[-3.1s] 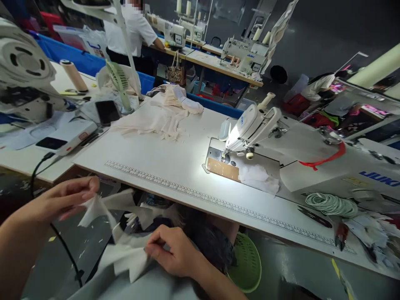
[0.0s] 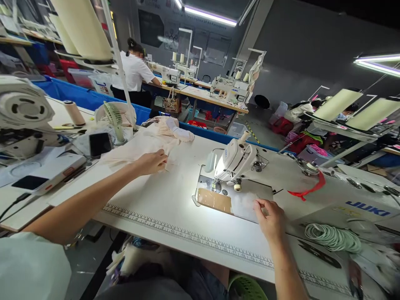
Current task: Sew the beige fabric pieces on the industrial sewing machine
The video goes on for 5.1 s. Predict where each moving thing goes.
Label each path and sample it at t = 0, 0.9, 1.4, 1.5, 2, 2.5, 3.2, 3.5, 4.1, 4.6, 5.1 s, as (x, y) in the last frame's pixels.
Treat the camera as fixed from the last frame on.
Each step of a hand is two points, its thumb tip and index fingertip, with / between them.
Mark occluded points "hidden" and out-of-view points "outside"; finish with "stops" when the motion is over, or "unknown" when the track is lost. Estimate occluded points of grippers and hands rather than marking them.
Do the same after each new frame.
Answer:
beige fabric piece: (150, 167) (180, 190) (185, 192) (185, 192) (186, 192) (189, 189) (187, 191) (188, 190) (188, 190) (189, 188) (179, 188)
sheer white mesh piece: (249, 205) (210, 194) (212, 194) (213, 194) (212, 193) (214, 193) (215, 188) (216, 187) (215, 187) (216, 186) (206, 184)
left hand: (162, 163)/(163, 164) (207, 190)/(203, 192) (205, 191)/(204, 193) (206, 191)/(204, 193) (206, 191)/(204, 193) (207, 193)/(207, 197) (207, 197)/(212, 195) (209, 195)/(210, 194) (209, 197)/(209, 194) (208, 194)/(208, 192) (196, 178)/(192, 183)
right hand: (255, 201)/(253, 202) (208, 202)/(209, 203) (215, 202)/(211, 197) (217, 201)/(212, 198) (218, 201)/(211, 195) (213, 204)/(209, 199) (226, 194)/(219, 187) (227, 195)/(219, 189) (227, 183)/(223, 190) (229, 185)/(226, 194) (214, 195)/(210, 197)

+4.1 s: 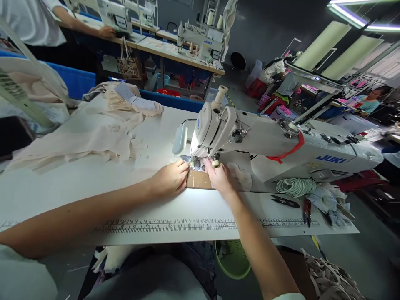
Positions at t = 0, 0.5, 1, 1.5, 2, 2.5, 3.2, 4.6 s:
beige fabric piece: (161, 177) (163, 175) (148, 177) (124, 212) (103, 202) stops
beige fabric piece: hidden hidden hidden hidden (78, 149) (83, 147) (113, 158) (138, 165)
sheer white mesh piece: (193, 167) (194, 166) (181, 166) (161, 181) (176, 181) (181, 182) (180, 183) (185, 177)
left hand: (187, 178)/(188, 175) (187, 175)/(187, 172) (170, 161)/(166, 168) (152, 179)/(144, 187) (125, 164)/(122, 163) (31, 108)/(26, 104) (149, 163)/(144, 168) (183, 170)/(181, 173)
right hand: (206, 160)/(203, 166) (208, 161)/(206, 170) (193, 175)/(189, 178) (170, 176)/(171, 180) (189, 176)/(189, 180) (205, 178)/(198, 176) (194, 190)/(182, 182) (195, 184)/(187, 175)

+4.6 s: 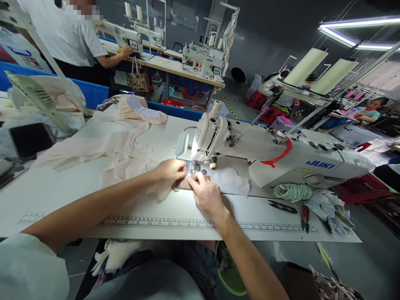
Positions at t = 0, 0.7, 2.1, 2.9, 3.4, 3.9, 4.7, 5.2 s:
beige fabric piece: (122, 173) (122, 173) (122, 173) (98, 219) (119, 265) hidden hidden hidden
beige fabric piece: (144, 167) (144, 171) (149, 168) (105, 205) (123, 259) hidden hidden hidden
sheer white mesh piece: (186, 179) (191, 175) (194, 170) (151, 230) (163, 253) hidden hidden hidden
sheer white mesh piece: hidden hidden hidden hidden hidden (229, 183) (210, 194) (184, 173)
left hand: (184, 173)/(182, 176) (184, 182)/(188, 180) (188, 177)/(186, 179) (127, 193)/(117, 198) (113, 247)/(103, 259) (117, 282)/(133, 276) (207, 185)/(196, 190) (141, 153)/(140, 156)
right hand: (195, 186)/(188, 178) (203, 182)/(194, 173) (207, 165)/(204, 175) (146, 256)/(145, 253) (173, 244)/(172, 251) (230, 205)/(227, 206) (214, 191)/(214, 193) (190, 175)/(189, 176)

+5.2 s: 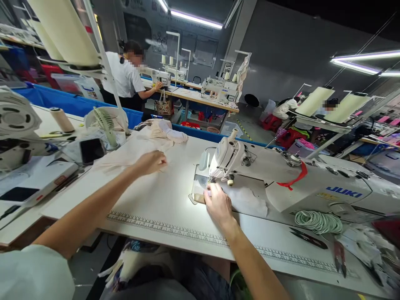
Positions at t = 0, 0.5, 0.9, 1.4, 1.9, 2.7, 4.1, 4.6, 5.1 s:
beige fabric piece: (141, 156) (145, 167) (153, 175) (179, 194) (185, 191) (183, 190) (183, 187) stops
sheer white mesh piece: (201, 188) (203, 192) (204, 192) (206, 193) (207, 193) (209, 192) (210, 190) (210, 188) (211, 186)
left hand: (167, 167)/(165, 169) (157, 167)/(155, 167) (174, 175)/(172, 176) (204, 190)/(205, 189) (209, 188)/(201, 191) (204, 190)/(201, 192) (204, 195)/(206, 194) stops
right hand: (206, 191)/(205, 191) (213, 193)/(208, 189) (214, 199)/(208, 198) (205, 201)/(205, 200) (206, 200)/(205, 199) (215, 199)/(211, 202) (218, 196)/(212, 188) (220, 196)/(214, 189) (223, 183)/(221, 191)

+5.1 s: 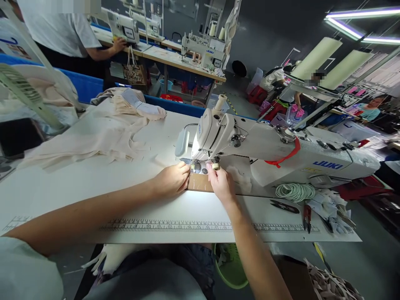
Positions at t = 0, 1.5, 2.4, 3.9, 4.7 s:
beige fabric piece: (159, 177) (102, 231) (111, 183) stops
beige fabric piece: hidden hidden (106, 148) (141, 166) (142, 176)
sheer white mesh piece: (194, 170) (161, 189) (182, 184) (188, 180) (188, 180)
left hand: (189, 179)/(190, 178) (144, 183)/(142, 187) (97, 126)/(102, 130) (186, 174)/(182, 176) (182, 190)/(190, 186)
right hand: (208, 165)/(206, 173) (178, 176)/(177, 181) (202, 184)/(194, 182) (201, 185)/(192, 180) (196, 186)/(189, 181)

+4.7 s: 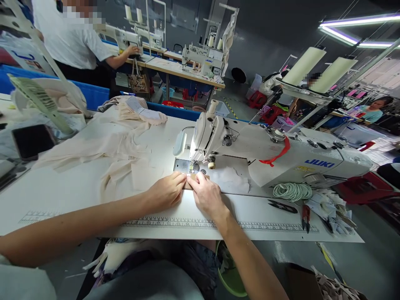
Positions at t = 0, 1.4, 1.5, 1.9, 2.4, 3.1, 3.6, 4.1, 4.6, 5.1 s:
beige fabric piece: (120, 175) (120, 175) (120, 175) (120, 175) (124, 192) (116, 266) hidden hidden hidden hidden
beige fabric piece: (144, 175) (146, 172) (147, 171) (146, 171) (137, 183) (126, 257) hidden hidden hidden hidden
sheer white mesh piece: (187, 180) (193, 170) (192, 170) (193, 170) (166, 182) (163, 251) hidden hidden hidden hidden
sheer white mesh piece: hidden hidden hidden hidden (228, 180) (228, 180) (228, 180) (222, 178) (232, 177) (211, 178)
left hand: (181, 189)/(189, 185) (187, 181)/(185, 181) (187, 179)/(185, 180) (187, 177)/(187, 177) (162, 173)/(156, 176) (103, 230)/(97, 244) unknown
right hand: (195, 186)/(188, 181) (205, 164)/(205, 176) (205, 165)/(205, 177) (205, 165)/(204, 177) (135, 239)/(145, 200) (174, 239)/(176, 248) (230, 205)/(223, 204) (234, 177)/(232, 179) (238, 178)/(236, 180) (233, 172)/(233, 174)

